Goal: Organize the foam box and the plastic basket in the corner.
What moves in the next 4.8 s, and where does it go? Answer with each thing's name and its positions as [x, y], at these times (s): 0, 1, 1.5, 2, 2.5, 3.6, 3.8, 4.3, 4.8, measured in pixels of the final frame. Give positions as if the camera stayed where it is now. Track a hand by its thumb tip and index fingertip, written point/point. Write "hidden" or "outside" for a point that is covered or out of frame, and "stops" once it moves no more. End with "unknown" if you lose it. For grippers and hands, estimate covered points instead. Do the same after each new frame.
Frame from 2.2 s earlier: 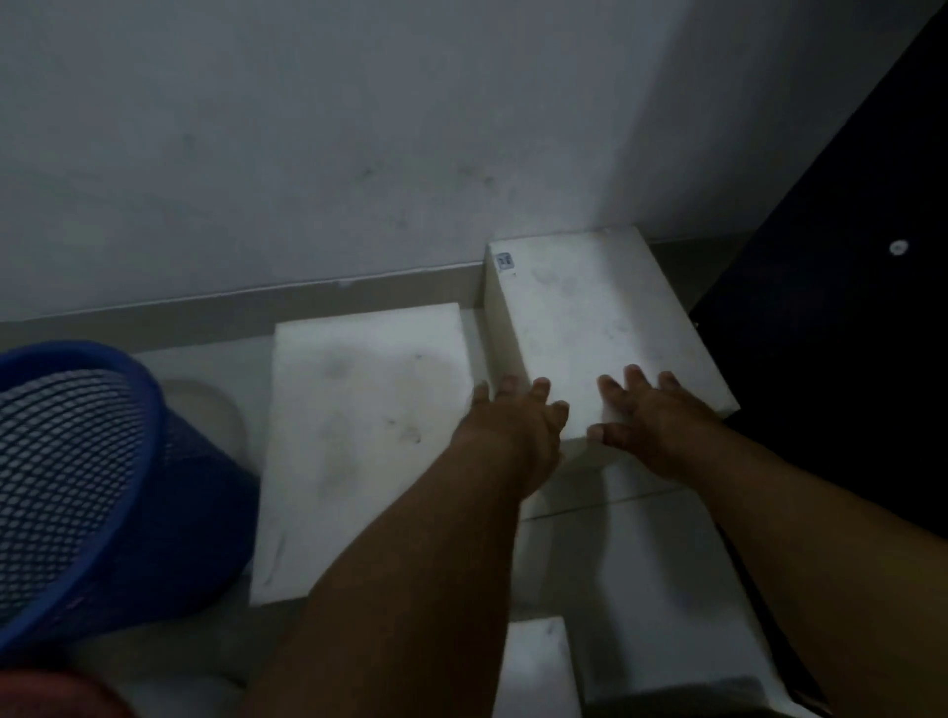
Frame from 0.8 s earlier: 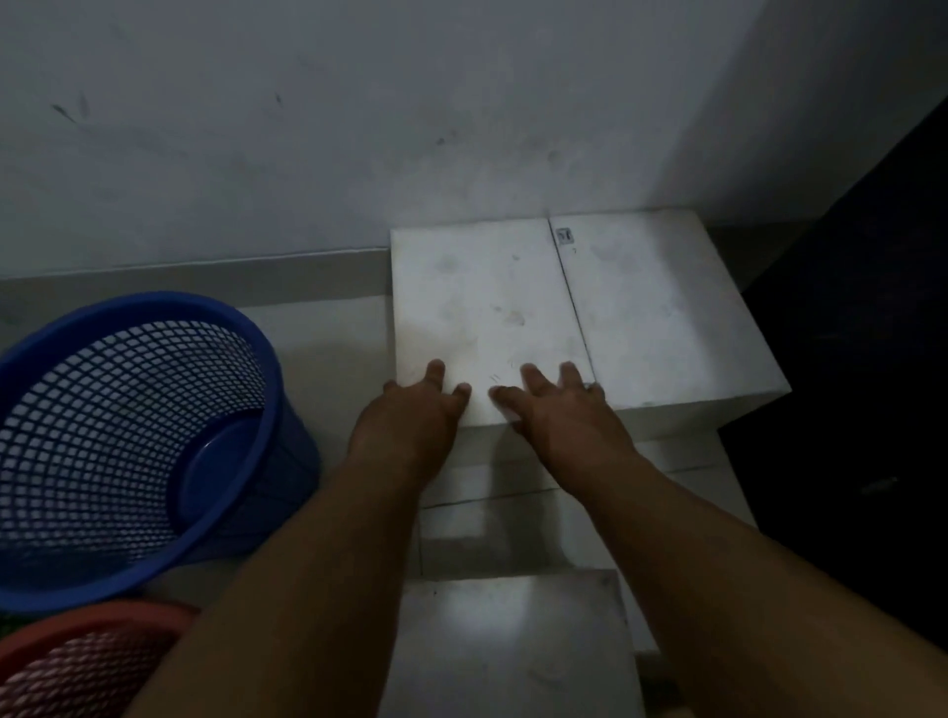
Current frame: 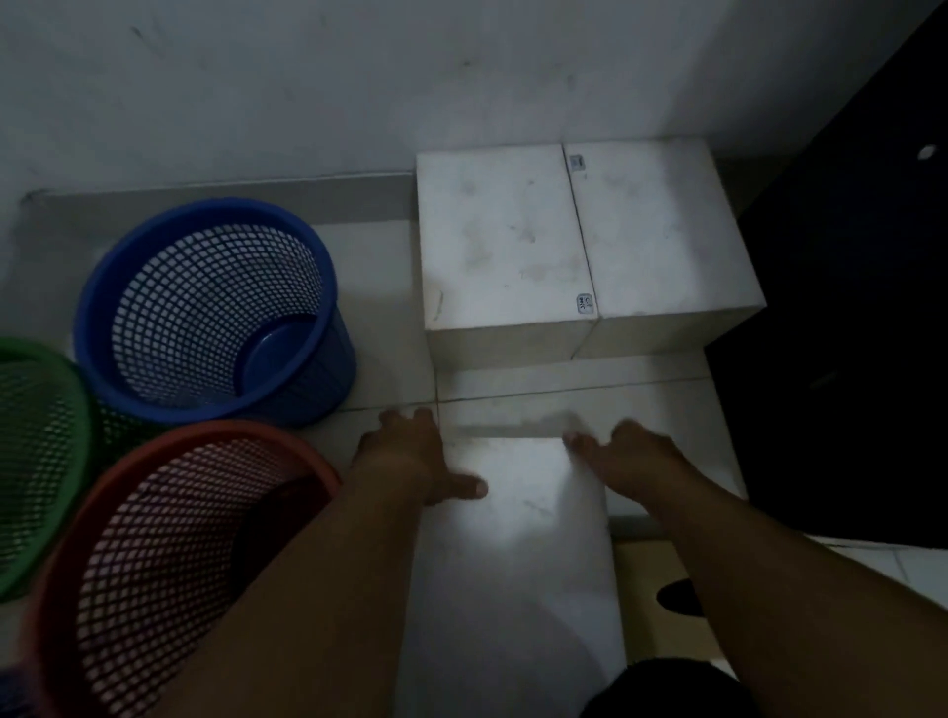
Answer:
white foam box with logo: [511, 585] [539, 351] [538, 303] [525, 289] [531, 279] [683, 164] [683, 161] [700, 158] [691, 165]
left hand: [490, 490]/[421, 409] [515, 204]/[413, 170] [508, 198]/[450, 145] [519, 240]/[476, 176] [522, 417]/[522, 264] [702, 267]/[715, 152] [708, 264]/[720, 150] [715, 263]/[729, 162] [414, 319]/[403, 279]
right hand: [566, 434]/[615, 433] [602, 172]/[640, 211] [600, 201]/[636, 168] [567, 244]/[599, 192] [544, 314]/[563, 253] [744, 192]/[749, 147] [742, 193]/[754, 149] [744, 203]/[763, 160] [602, 205]/[619, 189]

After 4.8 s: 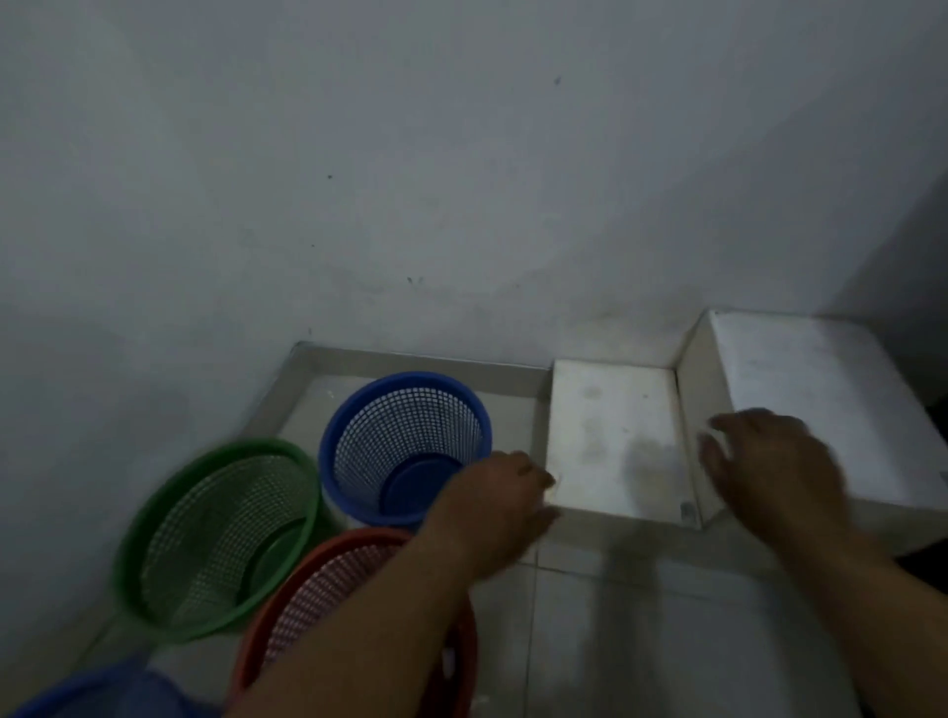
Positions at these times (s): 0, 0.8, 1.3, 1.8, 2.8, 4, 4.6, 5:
blue plastic basket: [406, 450] [416, 447] [489, 391] [493, 397] [487, 448] stops
red plastic basket: [333, 607] [333, 607] [333, 607] [333, 607] [400, 496] [456, 396] stops
left hand: [559, 505]/[552, 472] [339, 501]/[341, 496] [407, 456]/[417, 447] [415, 433]/[426, 384] [304, 412]/[299, 411] [382, 313]/[365, 314] [101, 606]/[94, 590] [121, 594]/[118, 556]
right hand: [708, 448]/[723, 437] [446, 504]/[450, 497] [516, 433]/[522, 423] [529, 439]/[520, 394] [456, 415]/[429, 366] [542, 298]/[571, 295] [250, 529]/[278, 496] [287, 519]/[286, 503]

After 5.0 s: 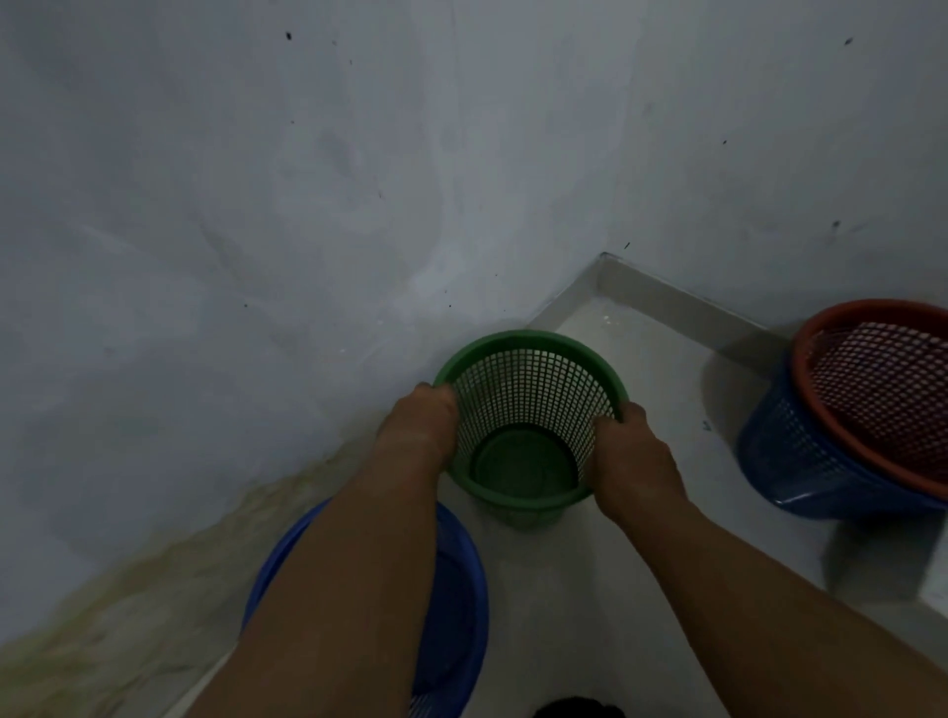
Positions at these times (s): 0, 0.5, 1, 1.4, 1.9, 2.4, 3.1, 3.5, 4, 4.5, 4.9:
green plastic basket: [529, 426] [777, 203] outside outside outside stops
blue plastic basket: [422, 607] [422, 607] [422, 607] [422, 607] [422, 607] [373, 619] [692, 212] outside outside outside outside
left hand: [442, 435]/[442, 398] [601, 213]/[582, 162] outside outside/[923, 225] [482, 406]/[473, 379] [245, 638]/[239, 590] [544, 129]/[532, 96] [947, 6]/outside outside outside outside
right hand: [605, 448]/[602, 429] [835, 233]/[856, 214] outside outside [585, 432]/[587, 407] [455, 591]/[425, 526] outside outside outside outside outside

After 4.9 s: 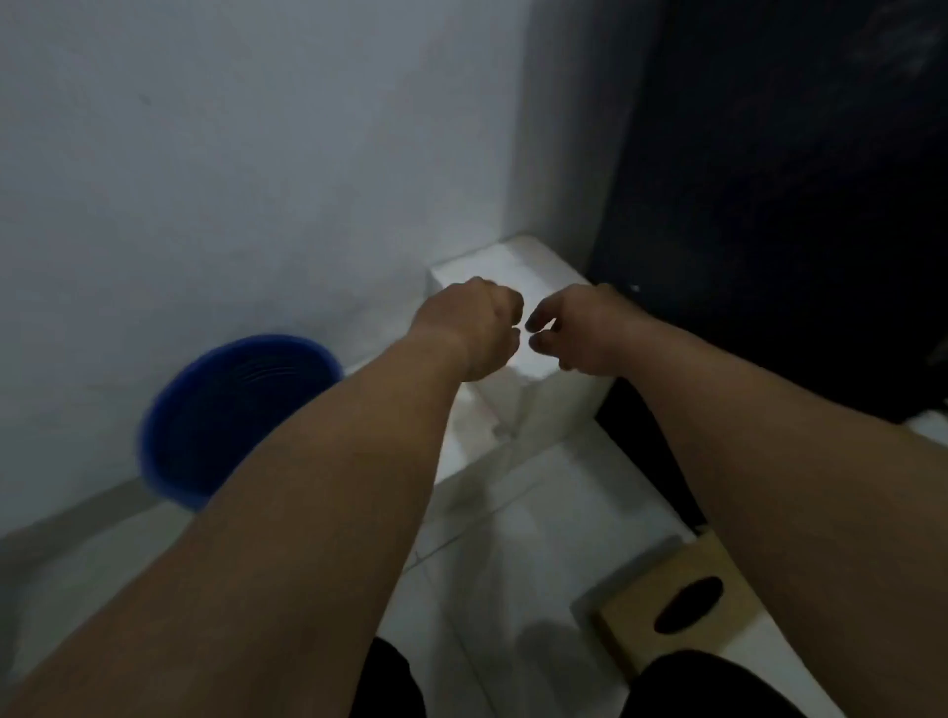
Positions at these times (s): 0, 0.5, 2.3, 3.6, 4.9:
brown tissue box: [684, 607] [684, 607] [584, 444] [577, 452] [577, 452]
blue and cream hole punch: hidden outside outside [550, 606] [500, 525]
left hand: [515, 326]/[510, 318] [734, 569]/[733, 563] [566, 473]/[559, 460] [535, 595]/[518, 611] [707, 614]/[702, 615]
right hand: [528, 344]/[524, 336] [801, 622]/[811, 623] [609, 477]/[618, 447] [573, 570]/[578, 582] [740, 606]/[744, 614]

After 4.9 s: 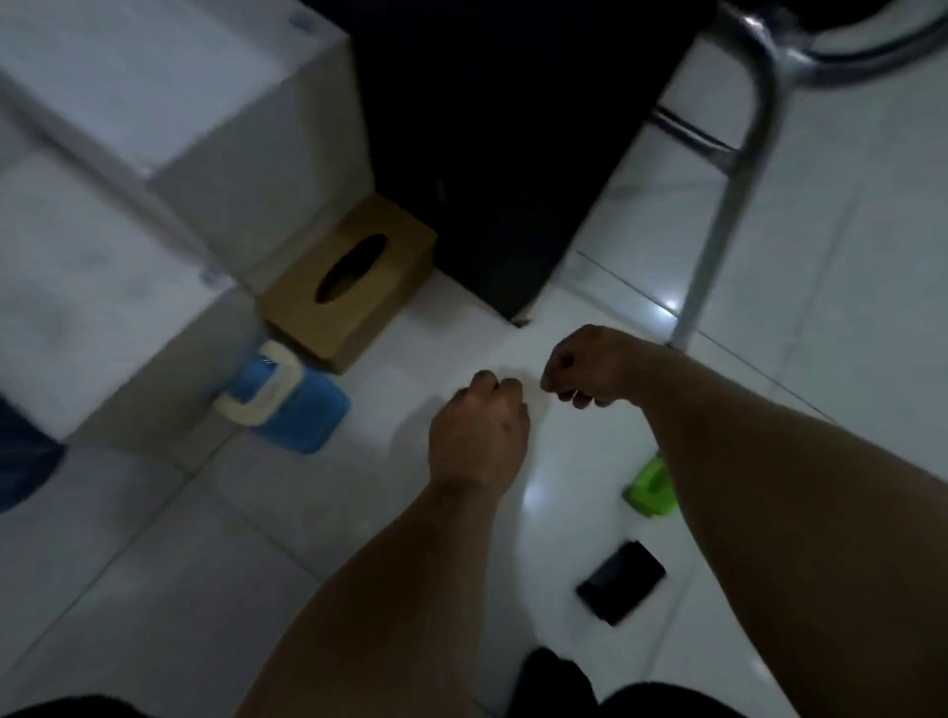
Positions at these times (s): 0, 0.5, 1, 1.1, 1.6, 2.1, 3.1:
small green plastic item: [652, 487] [652, 487] [648, 481] [640, 479] [524, 385] [421, 321] [418, 306]
small black rectangular item: [621, 582] [621, 582] [633, 572] [632, 573] [481, 408] [405, 356] hidden
left hand: [512, 408]/[507, 411] [647, 592]/[631, 557] [645, 604]/[617, 559] [625, 614]/[611, 588] [468, 419]/[463, 392] [381, 370]/[373, 352] [385, 328]/[386, 327]
right hand: [545, 386]/[551, 393] [688, 501]/[689, 479] [678, 478]/[670, 475] [668, 472]/[661, 472] [543, 383]/[535, 372] [434, 316]/[429, 312] [439, 302]/[427, 290]

